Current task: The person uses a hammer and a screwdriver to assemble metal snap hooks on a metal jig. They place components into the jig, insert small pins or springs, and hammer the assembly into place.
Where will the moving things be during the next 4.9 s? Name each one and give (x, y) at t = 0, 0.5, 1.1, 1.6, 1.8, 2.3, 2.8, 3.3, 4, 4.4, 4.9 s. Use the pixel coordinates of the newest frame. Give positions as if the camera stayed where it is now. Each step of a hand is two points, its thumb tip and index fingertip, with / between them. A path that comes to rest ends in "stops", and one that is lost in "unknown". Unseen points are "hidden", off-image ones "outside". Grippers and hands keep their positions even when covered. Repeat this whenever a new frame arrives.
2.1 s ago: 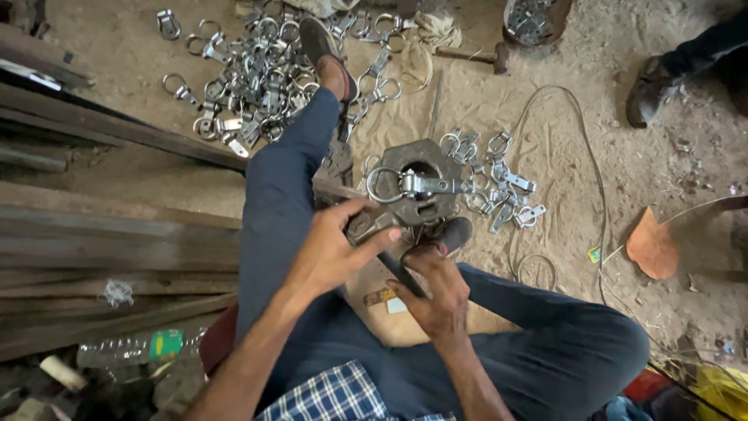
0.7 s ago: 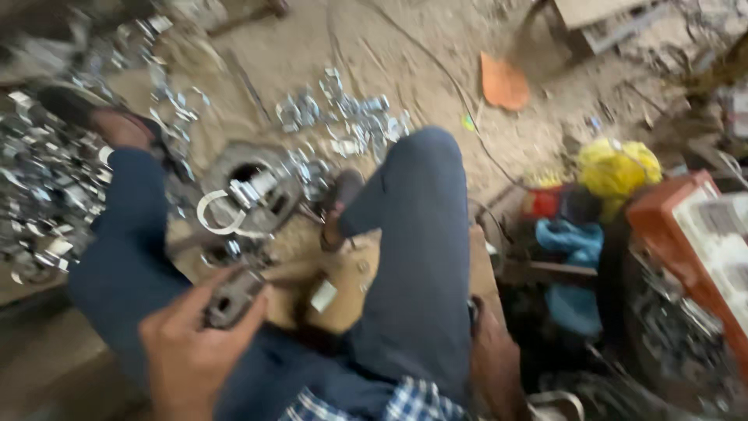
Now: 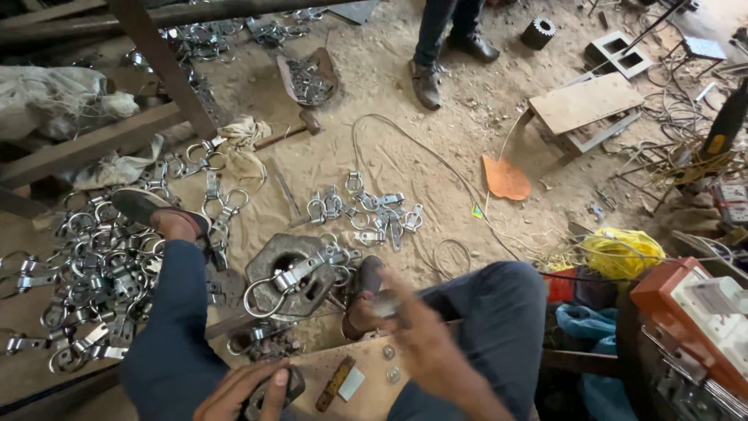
dark steel hammer: (271, 394) (269, 389) (259, 398) (293, 395) (299, 393) (306, 385) (289, 388) (275, 395) (297, 390) (302, 391) (319, 386)
short steel punch: (387, 306) (298, 338) (266, 361) (255, 384) (260, 387) (266, 377) (250, 377) (233, 384) (255, 380) (261, 382) (283, 376)
left hand: (281, 367)/(277, 355) (294, 369)/(270, 336) (272, 369)/(256, 354) (265, 387)/(247, 371) (272, 391)/(253, 372) (285, 381)/(266, 363) (266, 381)/(248, 363) (248, 388)/(235, 373) (270, 386)/(254, 368) (279, 390)/(260, 369) (300, 385)/(277, 359)
right hand: (391, 323)/(390, 282) (315, 337)/(312, 328) (327, 328)/(290, 322) (320, 398)/(308, 377) (316, 398)/(301, 373) (311, 382)/(299, 357) (306, 384)/(296, 371) (310, 392)/(298, 382) (315, 402)/(302, 375) (306, 391)/(292, 364) (306, 376)/(294, 347)

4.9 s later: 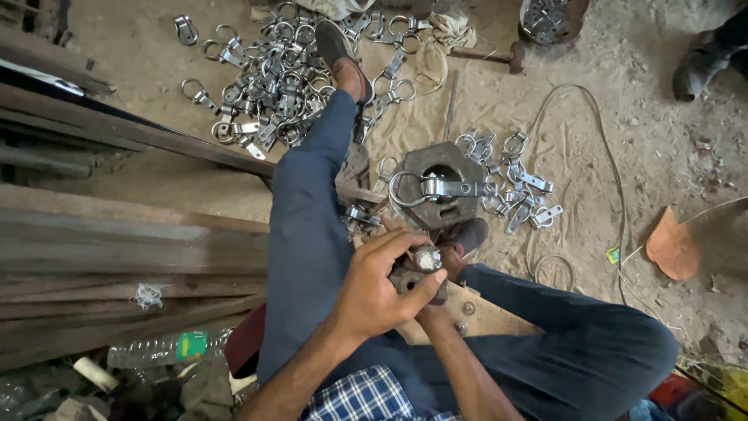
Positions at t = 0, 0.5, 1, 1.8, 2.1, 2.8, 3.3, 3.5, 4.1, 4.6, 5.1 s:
dark steel hammer: (418, 287) (463, 313) (547, 248) (598, 247) (598, 247) (580, 248) (572, 246) stops
short steel punch: (427, 260) (386, 215) (422, 229) (448, 182) (444, 173) (422, 177) (440, 181) (445, 171) (443, 167) (455, 173) (454, 178)
left hand: (439, 277)/(428, 242) (361, 199)/(371, 184) (419, 222)/(423, 209) (459, 183)/(457, 174) (457, 178)/(455, 171) (438, 191)/(424, 167) (449, 179)/(444, 167) (456, 181)/(447, 163) (453, 173)/(452, 159) (461, 180)/(460, 168) (460, 182)/(456, 172)
right hand: (393, 271)/(395, 242) (427, 252)/(437, 219) (530, 276)/(534, 287) (568, 276)/(542, 280) (570, 278)/(541, 281) (555, 278)/(527, 283) (551, 276)/(524, 283) (553, 277)/(524, 282) (557, 280)/(525, 282) (562, 281)/(523, 281) (564, 282)/(524, 282)

